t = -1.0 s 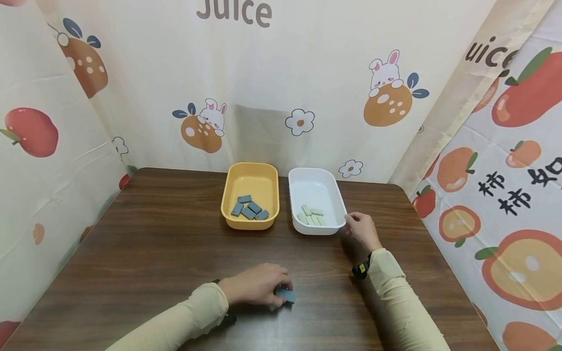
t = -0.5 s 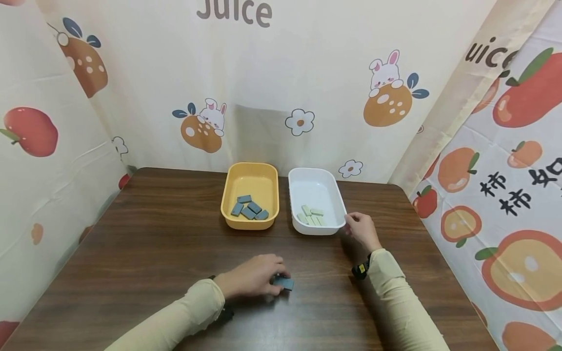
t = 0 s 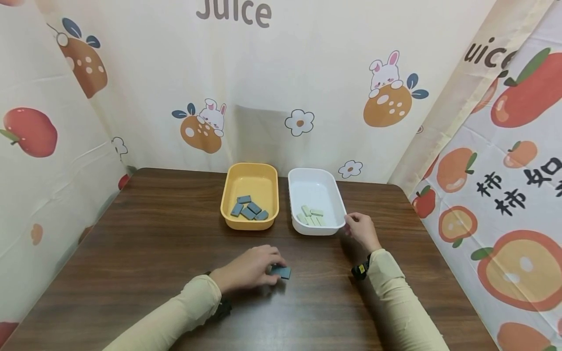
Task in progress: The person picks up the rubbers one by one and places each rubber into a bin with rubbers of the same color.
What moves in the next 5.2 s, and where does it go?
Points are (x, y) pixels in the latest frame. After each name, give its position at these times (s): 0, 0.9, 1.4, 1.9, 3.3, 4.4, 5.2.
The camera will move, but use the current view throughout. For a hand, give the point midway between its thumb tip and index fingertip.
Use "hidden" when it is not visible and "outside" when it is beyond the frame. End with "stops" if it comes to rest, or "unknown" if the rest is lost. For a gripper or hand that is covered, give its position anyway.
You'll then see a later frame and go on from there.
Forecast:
blue-gray rectangular rubber: (281, 271) (276, 254) (262, 229) (260, 210) (267, 203) stops
left hand: (282, 275) (277, 258) (264, 232) (261, 214) (266, 207) (264, 204) (248, 201)

